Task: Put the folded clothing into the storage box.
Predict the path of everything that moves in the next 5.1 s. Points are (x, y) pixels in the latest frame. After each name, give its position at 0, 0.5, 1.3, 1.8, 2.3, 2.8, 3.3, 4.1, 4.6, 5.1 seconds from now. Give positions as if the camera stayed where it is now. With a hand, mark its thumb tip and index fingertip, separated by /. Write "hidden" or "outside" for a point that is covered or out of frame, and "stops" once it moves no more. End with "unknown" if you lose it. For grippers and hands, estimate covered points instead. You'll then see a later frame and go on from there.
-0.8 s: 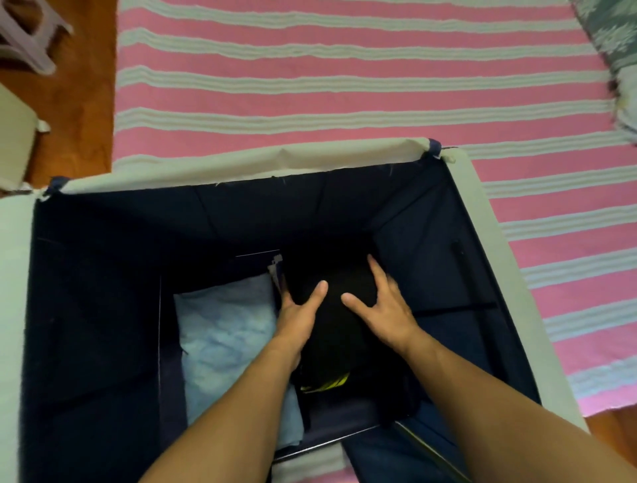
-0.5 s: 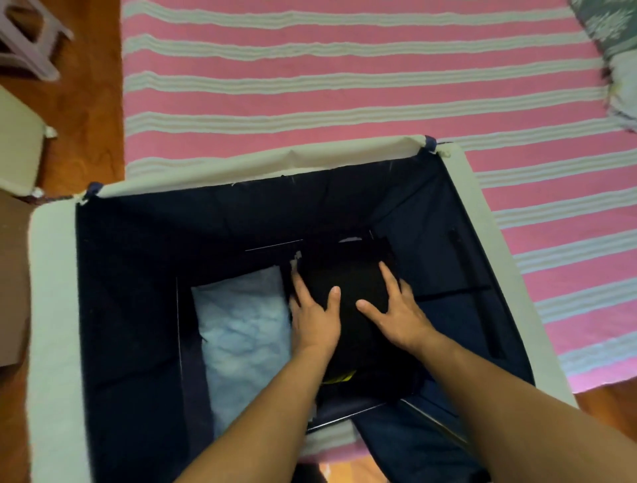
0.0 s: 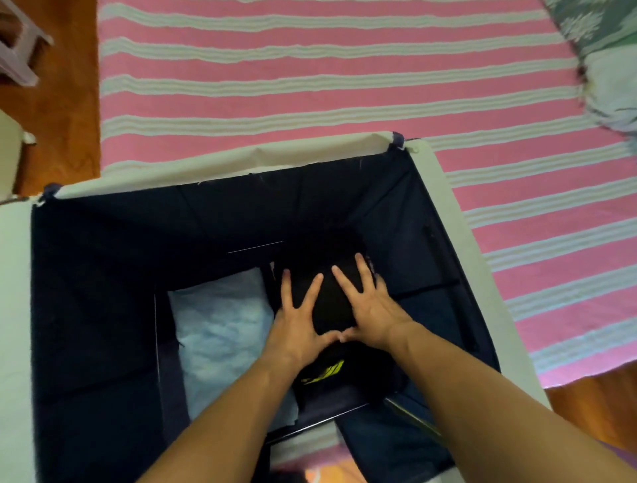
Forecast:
folded black garment with yellow marking: (326, 309) (332, 323) (332, 323) (332, 323) (332, 323) (332, 323) (332, 323) (332, 323) hidden hidden
grey fabric storage box lid with navy trim: (244, 160) (244, 160) (246, 155) (319, 58) (286, 320) (283, 334) (282, 329) (250, 325) (276, 357) (271, 374)
left hand: (343, 336)/(320, 274) (318, 314)/(303, 260) (102, 374)/(85, 322) outside outside outside outside outside outside outside
right hand: (339, 339)/(335, 265) (352, 316)/(335, 259) (350, 105)/(352, 87) (613, 93)/outside (479, 418)/(461, 429) (437, 168)/(427, 153) (419, 149)/(416, 140) (410, 147)/(419, 155) outside (180, 301)/(183, 296)

